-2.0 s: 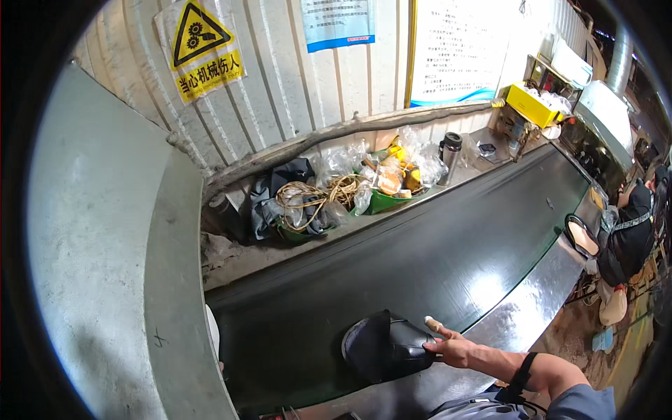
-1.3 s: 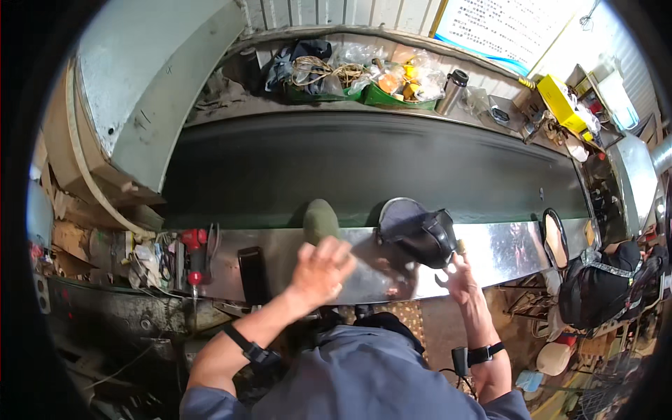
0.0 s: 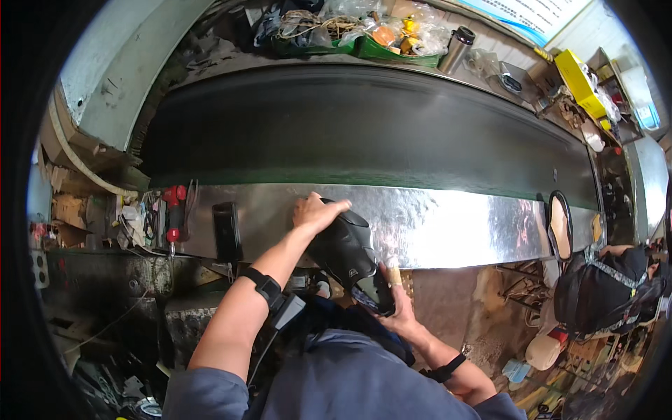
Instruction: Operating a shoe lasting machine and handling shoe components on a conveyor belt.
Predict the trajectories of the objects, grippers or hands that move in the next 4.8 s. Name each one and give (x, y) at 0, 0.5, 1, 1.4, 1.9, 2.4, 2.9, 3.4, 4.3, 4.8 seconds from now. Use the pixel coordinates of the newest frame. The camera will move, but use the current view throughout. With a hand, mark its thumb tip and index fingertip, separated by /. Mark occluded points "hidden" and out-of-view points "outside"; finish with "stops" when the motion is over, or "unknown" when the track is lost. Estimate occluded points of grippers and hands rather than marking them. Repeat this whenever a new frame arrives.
black leather shoe upper: (349, 252) (317, 271) (213, 402) outside outside (170, 410) (170, 409) outside stops
green plastic shoe last: hidden (358, 321) outside outside outside outside outside outside stops
left hand: (337, 200)/(317, 197) (298, 213)/(291, 214) (163, 358)/(165, 350) outside outside/(175, 417) (182, 415)/(179, 404) (181, 416)/(180, 405) outside (256, 327)/(247, 323) (442, 263)/(441, 259)
right hand: (366, 307)/(384, 266) (373, 316)/(370, 264) (220, 368)/(211, 347) (190, 418)/(182, 405) (163, 400)/(159, 384) (168, 391)/(164, 377) (166, 391)/(167, 371) (167, 385)/(159, 363) (319, 296)/(300, 259) (352, 195)/(349, 181)

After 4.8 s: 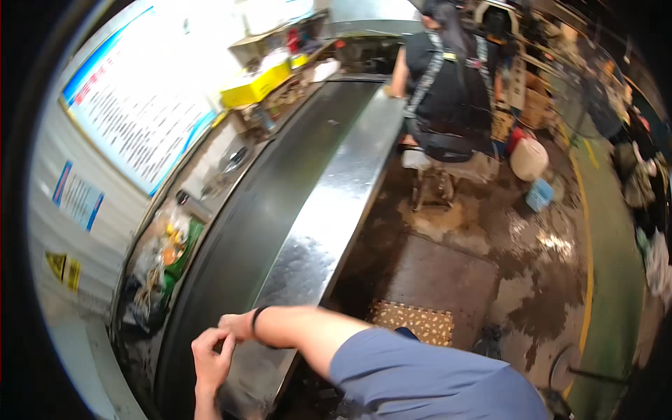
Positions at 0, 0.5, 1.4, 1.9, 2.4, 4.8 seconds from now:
left hand: (237, 335)/(234, 334) (211, 356)/(213, 355) (162, 389)/(159, 394) outside unknown
right hand: (238, 340)/(232, 336) outside outside outside outside (306, 342)/(289, 340)

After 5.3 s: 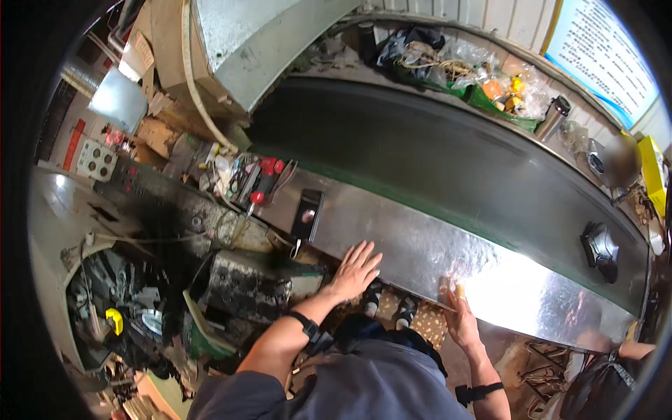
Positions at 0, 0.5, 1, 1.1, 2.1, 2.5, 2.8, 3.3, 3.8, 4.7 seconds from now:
left hand: (378, 272)/(380, 254) (378, 275)/(382, 256) (372, 274)/(377, 256) (365, 270)/(372, 252) (337, 249)/(368, 214) (338, 247)/(369, 214) (338, 251)/(369, 215) (338, 253)/(368, 218) (339, 253)/(370, 218) (342, 261)/(372, 226)
right hand: (448, 313)/(451, 293) (447, 309)/(463, 294) (445, 304)/(454, 298) (451, 300)/(460, 295) (470, 301)/(484, 274) (481, 293)/(487, 274) (478, 292)/(487, 276) (464, 306)/(490, 277) (463, 310)/(489, 280) (475, 317)/(503, 283)

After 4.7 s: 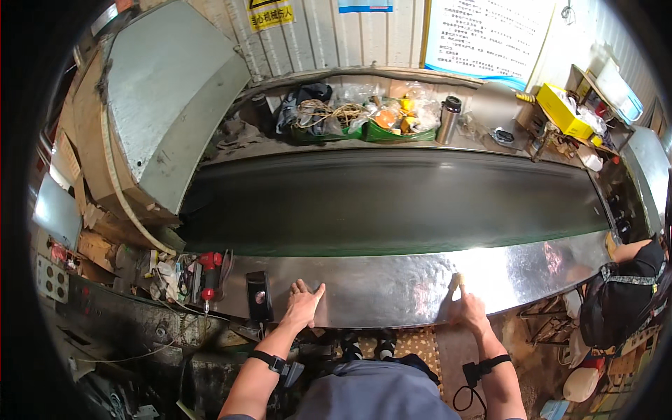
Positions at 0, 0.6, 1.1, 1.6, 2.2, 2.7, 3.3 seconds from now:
right hand: (454, 321)/(464, 280) (456, 324)/(467, 285) (456, 326)/(464, 288) (452, 327)/(461, 290) (450, 326)/(458, 290) (448, 327)/(457, 292) (447, 318)/(455, 287)

